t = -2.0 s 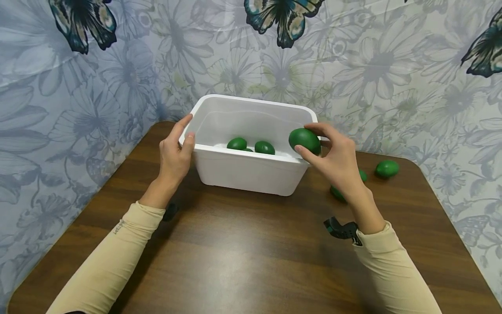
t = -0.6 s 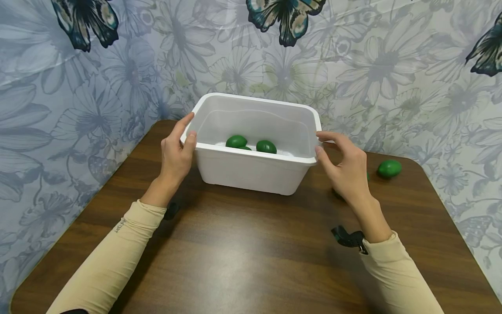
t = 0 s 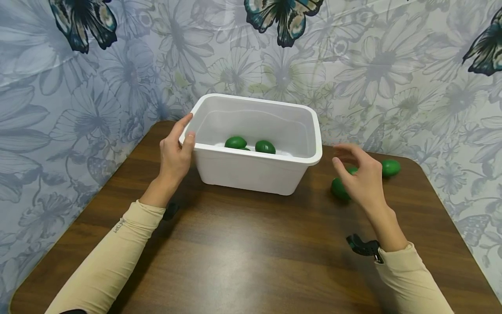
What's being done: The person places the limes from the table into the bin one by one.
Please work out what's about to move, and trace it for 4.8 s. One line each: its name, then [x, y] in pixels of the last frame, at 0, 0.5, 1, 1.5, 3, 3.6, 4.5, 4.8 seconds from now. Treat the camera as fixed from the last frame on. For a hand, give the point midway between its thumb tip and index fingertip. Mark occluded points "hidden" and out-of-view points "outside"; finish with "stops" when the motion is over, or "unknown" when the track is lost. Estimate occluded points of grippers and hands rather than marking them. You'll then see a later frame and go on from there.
green lime: [341, 188] [341, 188] [341, 189] [341, 191] [337, 134] [314, 135] hidden hidden
right hand: [328, 153] [335, 166] [332, 182] [329, 187] [326, 129] [302, 132] [288, 146] [296, 140]

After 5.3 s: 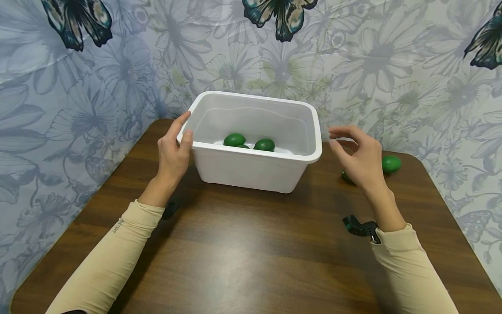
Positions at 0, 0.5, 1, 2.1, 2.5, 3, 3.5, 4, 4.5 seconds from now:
green lime: [347, 176] [347, 176] [347, 176] [355, 173] [354, 174] [357, 168] [357, 147] [336, 126] [312, 128]
right hand: [325, 136] [340, 143] [345, 151] [345, 173] [344, 173] [349, 165] [349, 144] [328, 123] [302, 125]

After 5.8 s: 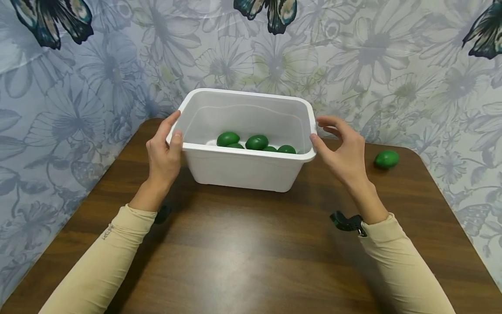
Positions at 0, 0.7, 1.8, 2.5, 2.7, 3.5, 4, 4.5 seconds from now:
green lime: [387, 160] [387, 160] [384, 154] [378, 158] [368, 160] [355, 169] [355, 168] [351, 147]
right hand: [309, 129] [337, 133] [373, 148] [370, 155] [361, 156] [341, 168] [345, 166] [342, 143]

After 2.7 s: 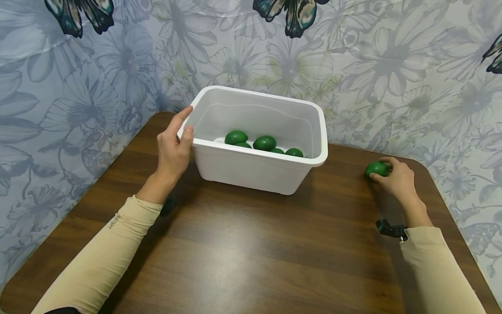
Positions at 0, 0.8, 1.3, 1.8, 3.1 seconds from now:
green lime: [377, 170] [363, 179] [363, 178] [362, 156] [307, 133]
right hand: [370, 166] [349, 176] [353, 175] [353, 152] [300, 130]

